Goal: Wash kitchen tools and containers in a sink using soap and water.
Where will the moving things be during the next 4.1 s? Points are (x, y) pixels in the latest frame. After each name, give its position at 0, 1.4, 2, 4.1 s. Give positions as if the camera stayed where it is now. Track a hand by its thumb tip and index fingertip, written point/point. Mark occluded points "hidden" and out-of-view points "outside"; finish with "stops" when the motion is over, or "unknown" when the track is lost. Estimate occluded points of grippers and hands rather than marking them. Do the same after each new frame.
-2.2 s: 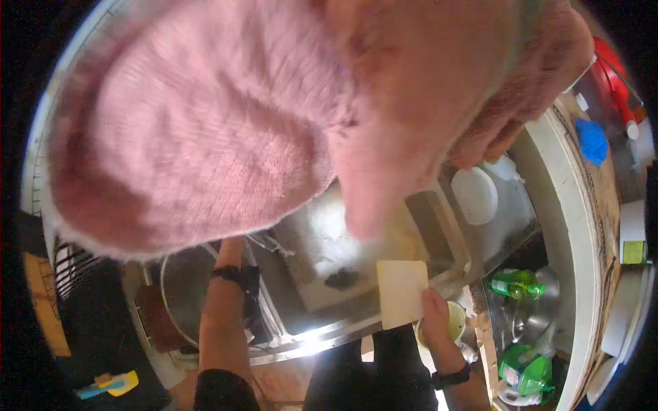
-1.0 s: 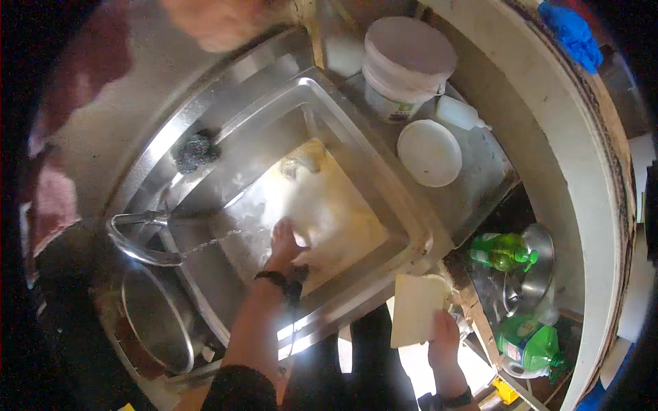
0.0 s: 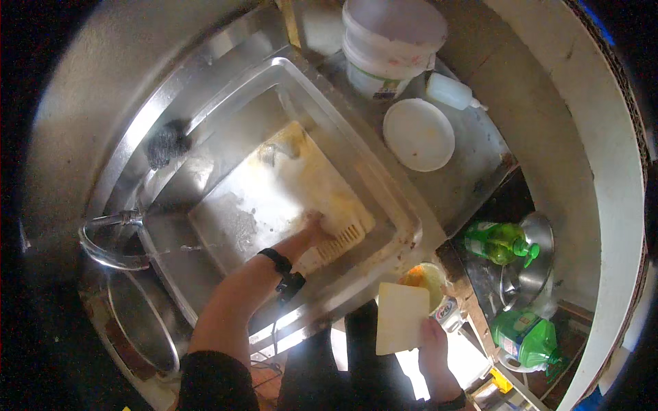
plain cream plastic scraper: (402, 319) (391, 318) (408, 318) (485, 292)
slotted cream plastic scraper: (340, 237) hidden hidden (388, 229)
silver scouring sponge: (279, 148) (305, 221) (212, 83) (202, 111)
left hand: (328, 234)/(315, 214) (286, 228)/(291, 213) (196, 113)/(203, 97) (377, 219)/(371, 197)
right hand: (421, 322)/(411, 320) (414, 323)/(404, 322) (430, 328)/(422, 327) (508, 304)/(495, 295)

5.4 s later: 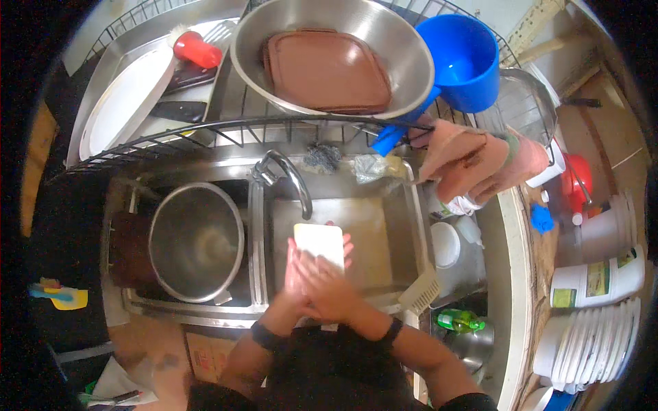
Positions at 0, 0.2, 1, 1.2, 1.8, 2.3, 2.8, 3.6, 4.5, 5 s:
plain cream plastic scraper: (319, 250) (312, 238) (312, 250) (295, 253) (242, 303) (248, 308) (279, 291) (299, 289) (308, 286) (299, 290)
slotted cream plastic scraper: (419, 292) (419, 292) (419, 292) (419, 292) (419, 292) (419, 292) (421, 285) hidden (425, 217) (425, 217)
left hand: (292, 240)/(329, 229) (302, 256)/(325, 240) (313, 271)/(317, 259) (307, 265)/(316, 250) (229, 296)/(253, 289) (232, 302)/(254, 293) (267, 281)/(286, 276) (292, 280)/(306, 283) (302, 274)/(316, 275) (291, 280)/(304, 276)
right hand: (302, 300)/(307, 255) (306, 280)/(315, 240) (323, 251)/(329, 237) (306, 271)/(305, 246) (337, 332)/(319, 314) (338, 327)/(329, 308) (427, 275)/(446, 272) (440, 222)/(446, 216) (363, 302)/(369, 290) (321, 305)/(326, 306)

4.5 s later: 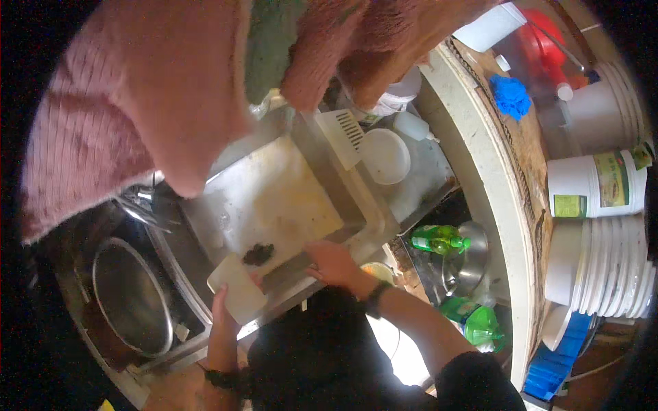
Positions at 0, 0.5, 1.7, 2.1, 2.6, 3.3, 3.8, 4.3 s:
plain cream plastic scraper: (236, 289) (228, 301) (230, 242) (262, 219) (236, 241) (220, 244) hidden hidden
left hand: (221, 282)/(243, 269) (209, 299)/(229, 278) (247, 261)/(221, 234) (179, 186)/(158, 174) (228, 226)/(209, 210) (216, 247)/(215, 240) (202, 242)/(212, 226) (216, 216)/(231, 207)
right hand: (314, 266)/(315, 250) (274, 288)/(282, 284) (242, 244)/(236, 246) (273, 215)/(273, 218) (236, 235)/(241, 231) (213, 218)/(218, 220) (210, 240)/(210, 216) (229, 209)/(223, 204)

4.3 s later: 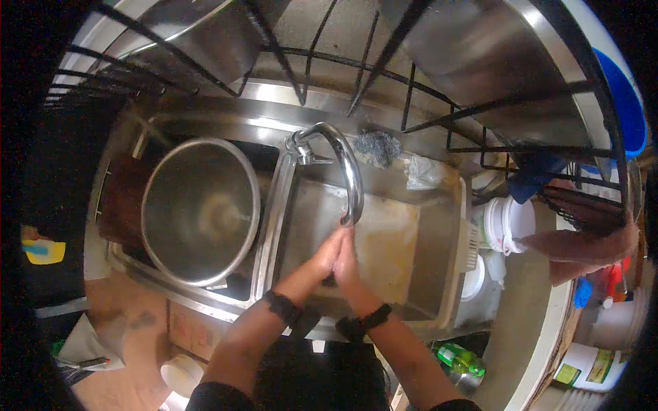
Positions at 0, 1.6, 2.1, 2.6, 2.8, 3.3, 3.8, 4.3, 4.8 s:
plain cream plastic scraper: hidden (365, 240) (346, 233) (322, 226) (320, 223) (312, 238) (325, 240) (325, 237) (321, 228)
left hand: (346, 227)/(357, 230) (362, 215)/(365, 212) (347, 226)/(336, 219) (328, 235)/(338, 221) (328, 228)/(335, 223) (301, 232)/(305, 231) (314, 227)/(305, 225) (326, 226)/(335, 228) (330, 221)/(332, 228)
right hand: (352, 229)/(344, 219) (363, 222)/(350, 215) (372, 212)/(354, 203) (329, 233)/(347, 206) (335, 229)/(352, 202) (334, 221)/(324, 222) (340, 222)/(334, 223) (335, 227)/(351, 211) (331, 215)/(337, 209)

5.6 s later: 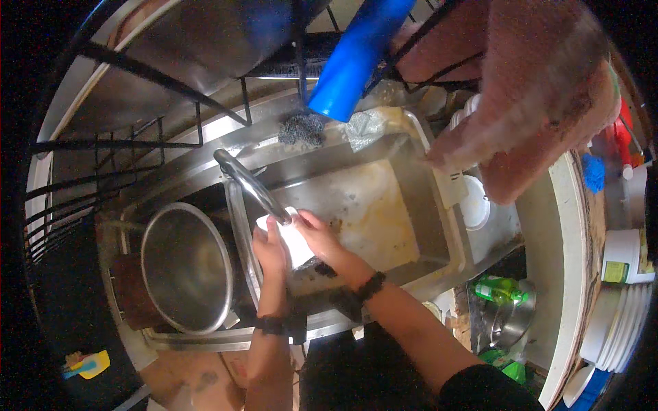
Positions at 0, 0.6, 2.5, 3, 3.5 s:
plain cream plastic scraper: (291, 239) (282, 227) (191, 350) hidden hidden
slotted cream plastic scraper: (450, 185) (450, 185) (450, 185) (450, 185) (401, 201)
left hand: (272, 219)/(274, 223) (272, 226)/(274, 215) (153, 374)/(143, 355) (56, 276)/(52, 235) (385, 257)/(387, 224)
right hand: (290, 221)/(292, 218) (298, 228)/(303, 213) (436, 265)/(432, 255) (463, 205)/(469, 209) (417, 215)/(413, 214)

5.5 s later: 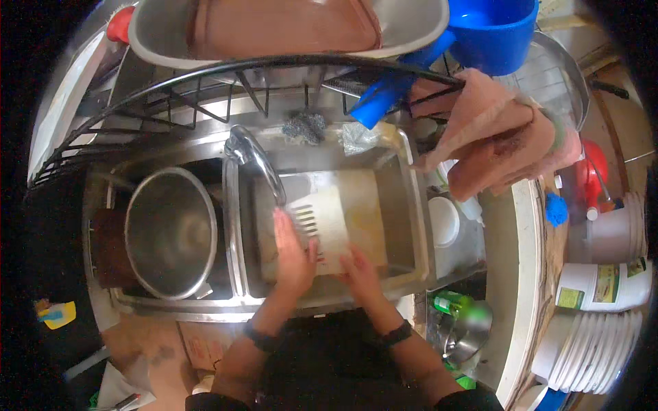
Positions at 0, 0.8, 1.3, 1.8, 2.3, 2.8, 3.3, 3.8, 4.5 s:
slotted cream plastic scraper: (320, 230) (331, 272) (331, 243) (294, 237) (268, 207) (282, 206) (287, 199) (281, 193) (277, 218)
left hand: (308, 237)/(293, 216) (334, 255)/(337, 231) (344, 272)/(342, 238) (311, 239)/(299, 217) (291, 208)/(271, 190) (302, 208)/(282, 190) (301, 200)/(283, 184) (303, 203)/(282, 186) (287, 189)/(265, 174)
right hand: (340, 258)/(342, 245) (340, 229)/(337, 228) (339, 240)/(326, 243) (305, 234)/(285, 238) (283, 201)/(255, 204) (289, 202)/(262, 210) (291, 188)/(262, 194) (286, 179)/(258, 183) (284, 196)/(258, 201)

